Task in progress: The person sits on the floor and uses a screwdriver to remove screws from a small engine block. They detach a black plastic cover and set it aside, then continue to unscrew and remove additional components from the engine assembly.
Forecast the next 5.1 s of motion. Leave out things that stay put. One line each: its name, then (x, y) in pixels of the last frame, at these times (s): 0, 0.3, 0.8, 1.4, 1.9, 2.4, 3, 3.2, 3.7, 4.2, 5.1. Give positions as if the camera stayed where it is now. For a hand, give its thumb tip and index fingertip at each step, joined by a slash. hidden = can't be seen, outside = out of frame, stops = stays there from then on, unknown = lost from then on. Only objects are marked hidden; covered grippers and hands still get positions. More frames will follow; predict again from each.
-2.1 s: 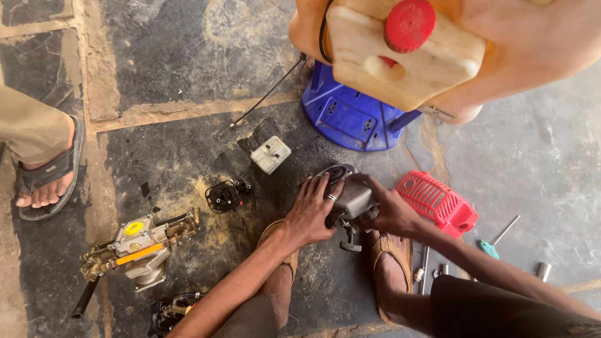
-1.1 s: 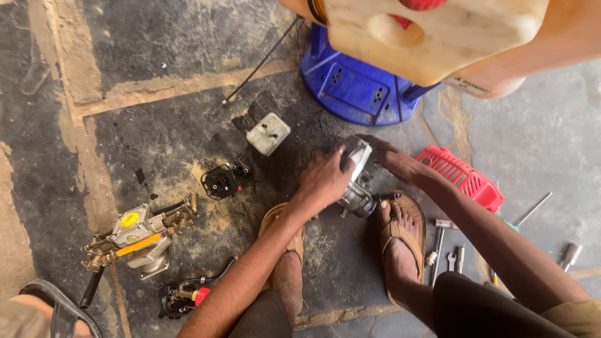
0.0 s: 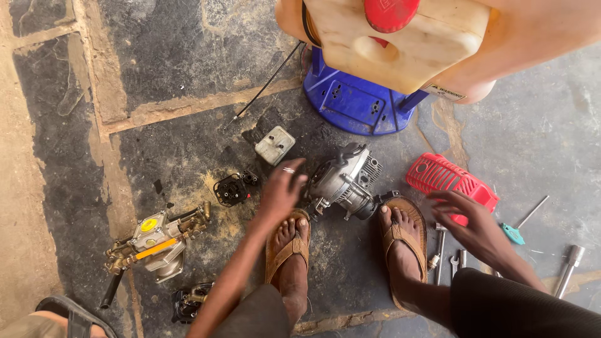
small black plastic intake cover: (250, 178) (257, 180) hidden hidden outside (495, 289) (452, 241) (453, 247) (449, 255) (423, 218) (388, 174)
left hand: (304, 176)/(301, 158) (258, 189)/(255, 164) (258, 182)/(262, 179) (333, 191)/(348, 161) (515, 279)/(479, 237) (430, 266)/(439, 220) (410, 221)/(422, 180) (410, 219)/(424, 181) (399, 227)/(423, 200) (404, 189)/(410, 168) (390, 155)/(382, 160)
right hand: (433, 213)/(428, 197) (471, 242)/(467, 230) (469, 246)/(467, 233) (464, 229)/(442, 196) (441, 289)/(416, 216) (447, 271)/(439, 220) (456, 237)/(437, 189) (456, 236)/(446, 174) (452, 228)/(452, 189) (436, 216)/(430, 177) (406, 170)/(400, 179)

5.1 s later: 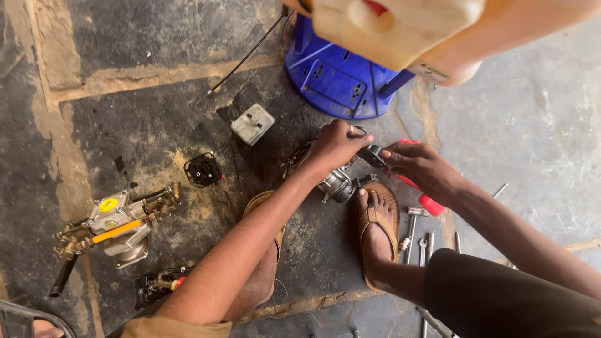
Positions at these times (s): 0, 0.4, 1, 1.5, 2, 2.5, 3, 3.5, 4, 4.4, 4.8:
small metal engine block: (326, 174) (326, 174) (322, 162) (321, 168) (321, 170) (317, 167) (316, 167) (314, 155) (318, 154) stops
small black plastic intake cover: (372, 155) (361, 165) (361, 173) (368, 172) (370, 175) (361, 176) hidden hidden hidden hidden hidden
left hand: (371, 138)/(362, 143) (365, 148)/(354, 148) (357, 167)/(358, 161) (358, 157)/(361, 156) (362, 162)/(363, 157) (357, 163)/(357, 159) (351, 165)/(354, 158) (350, 163)/(352, 169) (342, 168)/(346, 172) (337, 168)/(344, 172) (333, 169)/(336, 176)
right hand: (387, 153)/(380, 162) (374, 169)/(368, 168) (366, 176)/(367, 171) (373, 173)/(371, 174) (375, 173)/(374, 174) (363, 178)/(367, 171) (358, 179)/(361, 173) (358, 180)/(360, 174) (353, 181)/(355, 174) (411, 197)/(412, 189) (449, 264)/(448, 248)

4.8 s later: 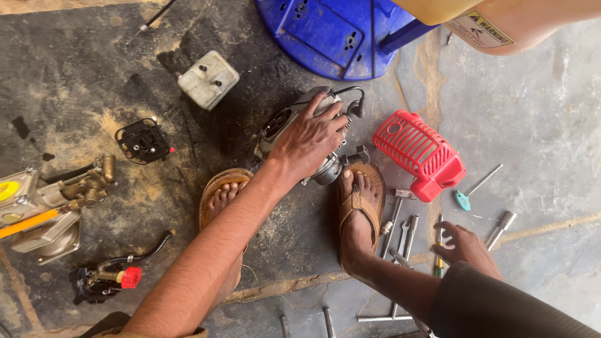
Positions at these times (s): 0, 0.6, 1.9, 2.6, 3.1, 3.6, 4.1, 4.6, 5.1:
small metal engine block: (304, 134) (303, 135) (301, 130) (300, 127) (300, 124) (307, 119) (309, 113) stops
teal T-handle screwdriver: (463, 200) (473, 189) (403, 146) (375, 138) (384, 142) (393, 171) (403, 152) (434, 175) (418, 183)
left hand: (319, 134)/(322, 144) (319, 131)/(334, 134) (315, 126)/(333, 128) (320, 115)/(331, 124) (316, 113)/(333, 117) (318, 105)/(334, 110) stops
right hand: (433, 243)/(435, 225) (453, 196)/(465, 181) (390, 153)/(390, 141) (367, 142)/(353, 122) (383, 144)/(370, 116) (380, 176)/(363, 133) (375, 141)/(367, 123) (389, 165)/(386, 133) (386, 167)/(393, 142)

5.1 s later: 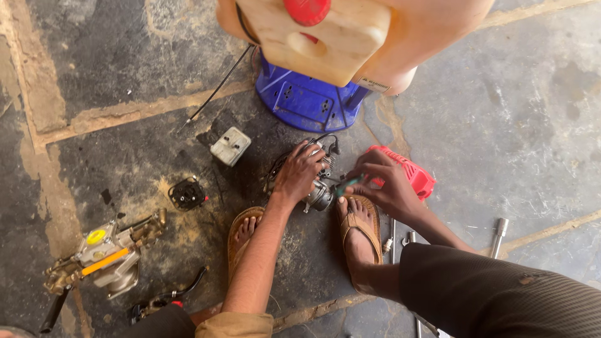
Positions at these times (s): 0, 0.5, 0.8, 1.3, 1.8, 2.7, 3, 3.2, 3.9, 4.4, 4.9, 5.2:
teal T-handle screwdriver: (347, 185) (349, 177) (349, 176) (348, 180) (350, 174) (350, 178) (347, 177) (353, 174) (350, 179) stops
right hand: (348, 192)/(348, 173) (346, 181)/(351, 167) (351, 178)/(340, 161) (345, 184)/(346, 161) (349, 187)/(344, 165) (349, 186)/(351, 168) (347, 187)/(341, 166) (355, 172)/(355, 148) (346, 188)/(345, 164) (348, 184)/(352, 166) (344, 183)/(345, 161) (350, 186)/(344, 168)

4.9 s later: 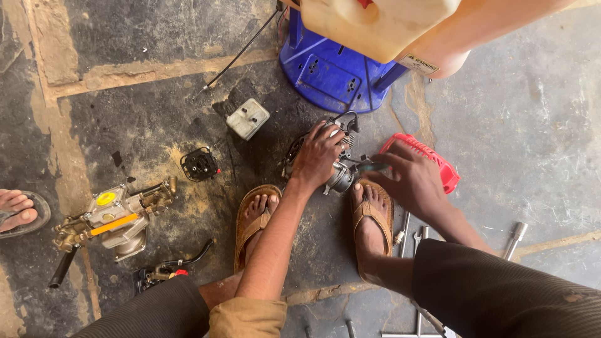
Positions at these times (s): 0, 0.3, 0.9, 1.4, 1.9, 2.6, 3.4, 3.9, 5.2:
teal T-handle screwdriver: (373, 167) (373, 169) (380, 164) (372, 158) (383, 158) (370, 169) (373, 170) (381, 167) (368, 146)
left hand: (329, 145)/(346, 146) (328, 145)/(343, 146) (330, 145)/(345, 146) (330, 144)/(345, 146) (329, 146)/(344, 146) (328, 147)/(343, 146) (331, 148)/(337, 136) (333, 154)/(334, 144) (327, 148)/(333, 149)
right hand: (365, 172)/(369, 149) (373, 175)/(368, 156) (373, 171)/(377, 153) (373, 170)/(377, 144) (376, 164)/(377, 143) (369, 180)/(366, 152) (366, 188)/(367, 161) (372, 186)/(375, 161) (367, 149)/(371, 138)

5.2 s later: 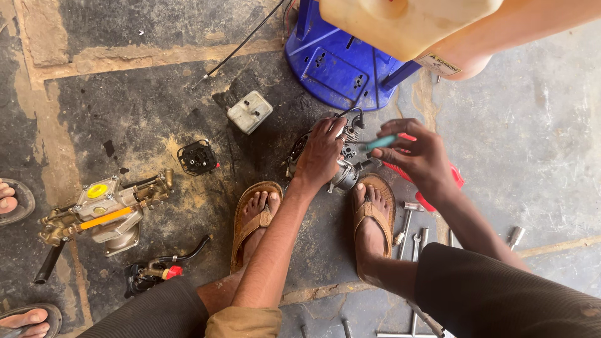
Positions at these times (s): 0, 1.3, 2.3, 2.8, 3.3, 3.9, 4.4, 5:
teal T-handle screwdriver: (380, 143) (387, 142) (388, 131) (374, 136) (374, 143) (374, 148) (385, 142) (378, 146)
left hand: (331, 143)/(337, 144) (334, 142)/(340, 132) (330, 144)/(332, 147) (333, 142)/(336, 141) (334, 143)/(335, 146) (331, 144)/(334, 146) (337, 147)/(338, 139) (333, 150)/(335, 147)
right hand: (380, 146)/(383, 135) (385, 136)/(375, 126) (378, 135)/(377, 119) (378, 142)/(373, 121) (373, 157)/(373, 133) (373, 155)/(377, 146) (377, 136)/(379, 127) (373, 159)/(371, 138)

